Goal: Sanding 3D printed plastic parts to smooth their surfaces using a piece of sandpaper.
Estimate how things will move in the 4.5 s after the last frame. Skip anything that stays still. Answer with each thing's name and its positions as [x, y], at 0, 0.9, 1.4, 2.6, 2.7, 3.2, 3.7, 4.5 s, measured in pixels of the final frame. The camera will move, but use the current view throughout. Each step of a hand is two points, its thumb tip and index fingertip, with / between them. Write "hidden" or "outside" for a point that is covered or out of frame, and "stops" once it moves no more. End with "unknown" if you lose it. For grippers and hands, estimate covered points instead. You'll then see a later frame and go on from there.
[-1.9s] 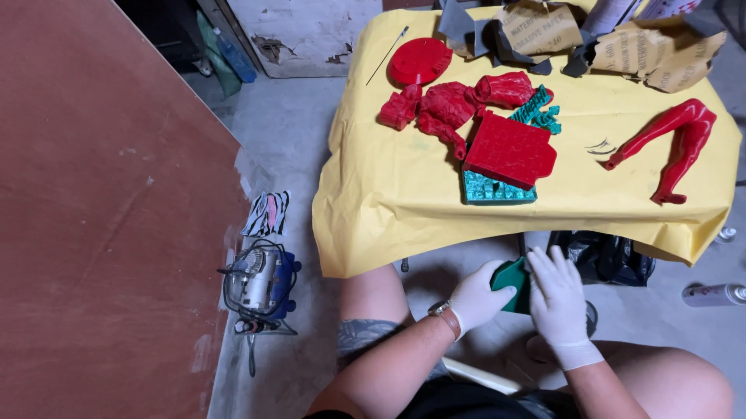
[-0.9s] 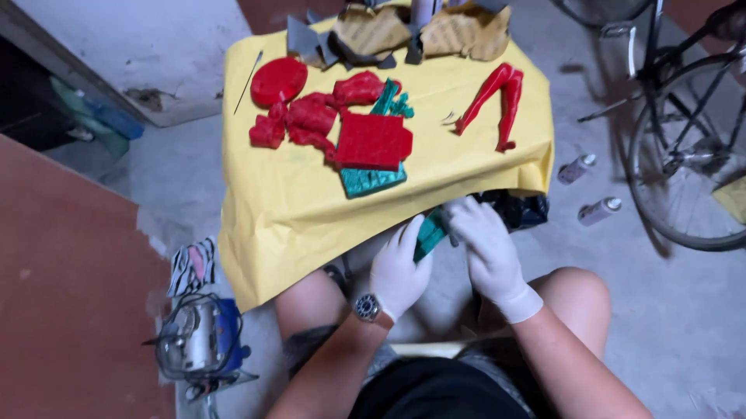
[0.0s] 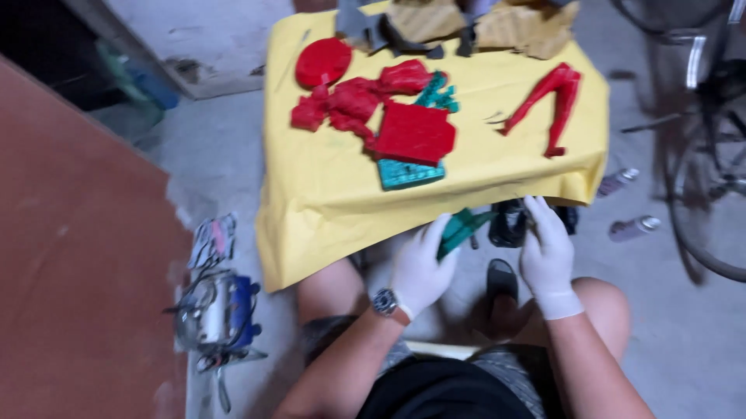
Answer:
green octagonal 3D printed base: [459, 230] [473, 236] [477, 238] [482, 235] [480, 234] [476, 241] [476, 240] [482, 238]
small gray piece of sandpaper: [527, 218] [548, 220] [494, 261] [558, 227] [529, 231] [489, 266] [492, 266] [574, 227]
left hand: [456, 249]/[449, 212] [449, 246]/[459, 224] [454, 246]/[471, 227] [449, 245]/[482, 230] [449, 242]/[481, 227] [446, 248]/[470, 227] [449, 249]/[472, 228] [461, 242]/[467, 224]
right hand: [533, 226]/[527, 201] [555, 239]/[550, 209] [519, 299]/[487, 256] [563, 231]/[563, 215] [545, 258]/[536, 232] [514, 300]/[487, 265] [517, 289]/[490, 263] [581, 238]/[579, 215]

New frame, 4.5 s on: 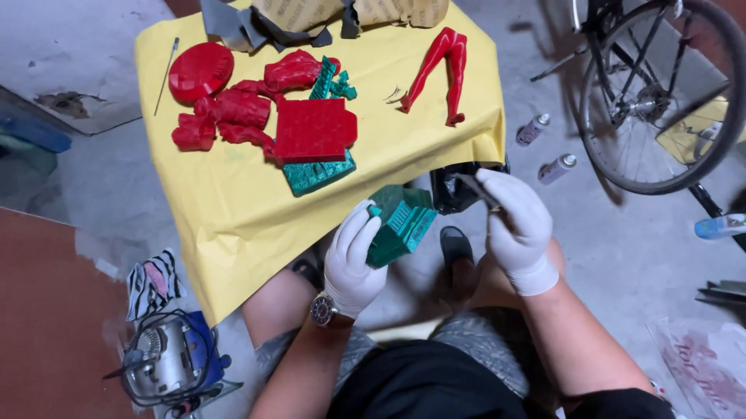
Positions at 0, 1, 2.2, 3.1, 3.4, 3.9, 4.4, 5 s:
green octagonal 3D printed base: [399, 225] [396, 229] [392, 220] [394, 230] [400, 235] [401, 241] [398, 236] [396, 227]
small gray piece of sandpaper: [480, 192] [424, 220] [448, 210] [470, 236] [466, 229] [433, 247] [455, 224] [453, 214]
left hand: [382, 232]/[379, 215] [380, 241]/[385, 214] [370, 241]/[390, 226] [398, 244]/[369, 232] [403, 248]/[375, 236] [401, 250]/[391, 226] [389, 248]/[384, 220] [396, 243]/[382, 209]
right hand: [490, 201]/[482, 180] [448, 248]/[423, 220] [460, 267]/[452, 224] [479, 248]/[478, 234] [477, 254]/[471, 226] [458, 283]/[433, 247] [474, 239]/[457, 219] [451, 234]/[455, 207]

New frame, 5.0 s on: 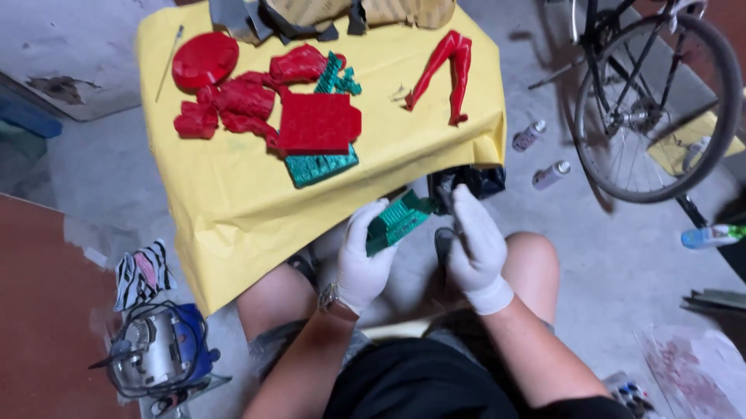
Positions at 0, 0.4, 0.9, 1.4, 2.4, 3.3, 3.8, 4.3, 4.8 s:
green octagonal 3D printed base: [396, 222] [394, 217] [397, 216] [408, 228] [401, 231] [400, 232] [399, 234] [400, 239] [418, 235]
small gray piece of sandpaper: [453, 211] [440, 200] [442, 208] [468, 186] [457, 241] [449, 243] [445, 243] [478, 227] [465, 259]
left hand: [395, 239]/[383, 203] [396, 232]/[378, 200] [398, 231]/[380, 198] [403, 227]/[388, 202] [401, 237]/[387, 204] [397, 241]/[382, 206] [396, 236]/[383, 206] [404, 234]/[391, 211] [395, 245]/[418, 229]
right hand: [450, 231]/[455, 203] [453, 215]/[443, 190] [452, 217]/[444, 197] [479, 195]/[473, 176] [442, 213]/[437, 205] [445, 209]/[442, 219] [437, 222]/[441, 205] [481, 196]/[466, 197] [461, 226]/[438, 241]

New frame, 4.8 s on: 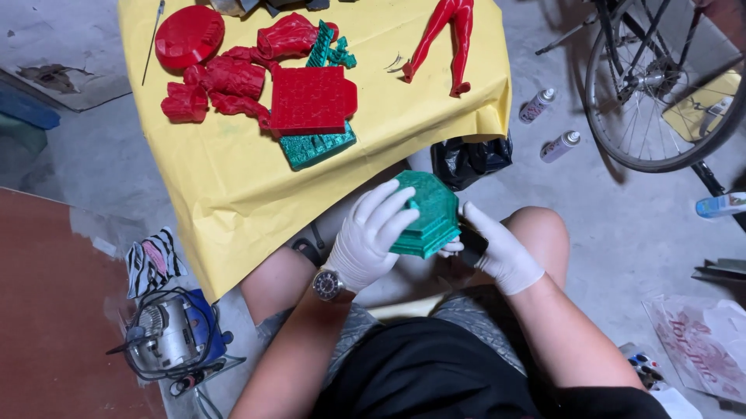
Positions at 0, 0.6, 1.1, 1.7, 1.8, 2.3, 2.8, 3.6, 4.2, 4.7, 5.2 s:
green octagonal 3D printed base: [421, 214] [398, 210] [384, 205] [388, 223] [384, 223] [394, 232] [398, 231] [400, 234] [395, 233] [401, 242] [393, 230]
small gray piece of sandpaper: [470, 236] [444, 241] [490, 189] [411, 208] [401, 223] [409, 221] [408, 222] [414, 223] [400, 238] [416, 229] [409, 230]
left hand: [396, 225]/[419, 208] [371, 220]/[386, 191] [365, 202]/[375, 190] [373, 213]/[380, 210] [369, 213]/[377, 212] [375, 218]/[390, 221] [383, 213]/[396, 220] [386, 218]/[393, 226] [382, 217]/[389, 226] [395, 216]/[401, 225] [384, 218]/[400, 218]
right hand: [465, 203]/[442, 219] [425, 214]/[427, 218] [502, 172]/[490, 169] [416, 219]/[407, 210] [406, 231]/[396, 225] [415, 222]/[408, 224] [413, 223]/[406, 225] [417, 224]/[410, 224] [409, 241]/[403, 243] [422, 230]/[418, 230] [413, 238]/[407, 234]

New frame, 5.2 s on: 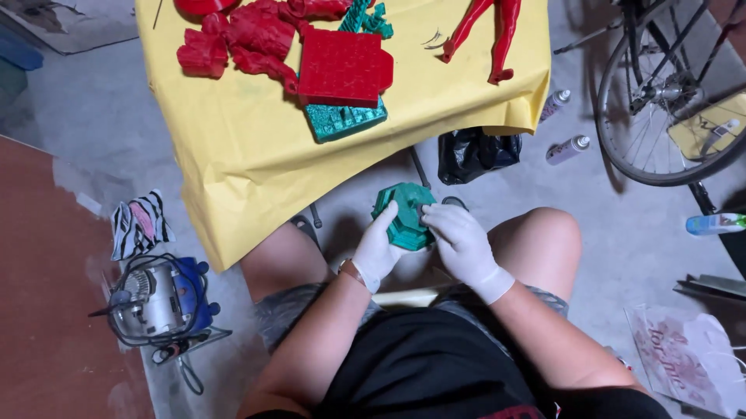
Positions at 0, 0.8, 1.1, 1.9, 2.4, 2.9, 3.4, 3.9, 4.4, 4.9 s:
green octagonal 3D printed base: [406, 215] [414, 228] [413, 227] [412, 219] [414, 226] [415, 225] [406, 211] [413, 226] [415, 219] [405, 210]
small gray piece of sandpaper: [425, 216] [433, 216] [425, 232] [415, 232] [432, 213] [434, 212] [414, 226] [430, 222] [468, 206] [453, 199]
left hand: [398, 202]/[413, 204] [401, 203]/[414, 207] [399, 203]/[410, 207] [399, 203]/[411, 210] [407, 198]/[411, 215] [400, 200]/[410, 215] [404, 205]/[408, 206] [399, 206]/[408, 219] [396, 200]/[407, 210] [400, 199]/[400, 205]
right hand: [429, 226]/[422, 220] [442, 220]/[433, 221] [435, 238]/[428, 239] [426, 239]/[417, 240] [444, 220]/[435, 219] [443, 223]/[434, 220] [424, 239]/[414, 233] [441, 229]/[432, 228] [468, 199]/[460, 190] [465, 204]/[452, 195]

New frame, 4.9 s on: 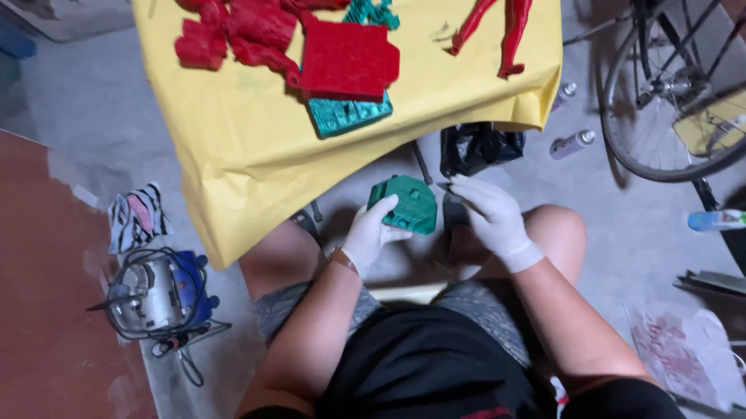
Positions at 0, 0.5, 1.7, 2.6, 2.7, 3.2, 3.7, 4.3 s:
green octagonal 3D printed base: [403, 204] [405, 195] [405, 195] [408, 191] [410, 189] [418, 201] [413, 203] [411, 203]
small gray piece of sandpaper: [452, 193] [425, 196] [416, 201] [441, 187] [443, 187] [438, 184] [418, 194] [405, 210]
left hand: [398, 194]/[398, 199] [398, 187]/[401, 187] [386, 190]/[397, 192] [399, 201]/[394, 196] [406, 204]/[396, 194] [419, 218]/[404, 195] [420, 219]/[405, 198] [415, 223]/[403, 200]
right hand: [464, 198]/[451, 189] [441, 214]/[422, 202] [434, 225]/[417, 208] [449, 195]/[442, 181] [448, 191]/[440, 182] [444, 191]/[436, 181] [430, 202]/[420, 196] [427, 224]/[404, 217]

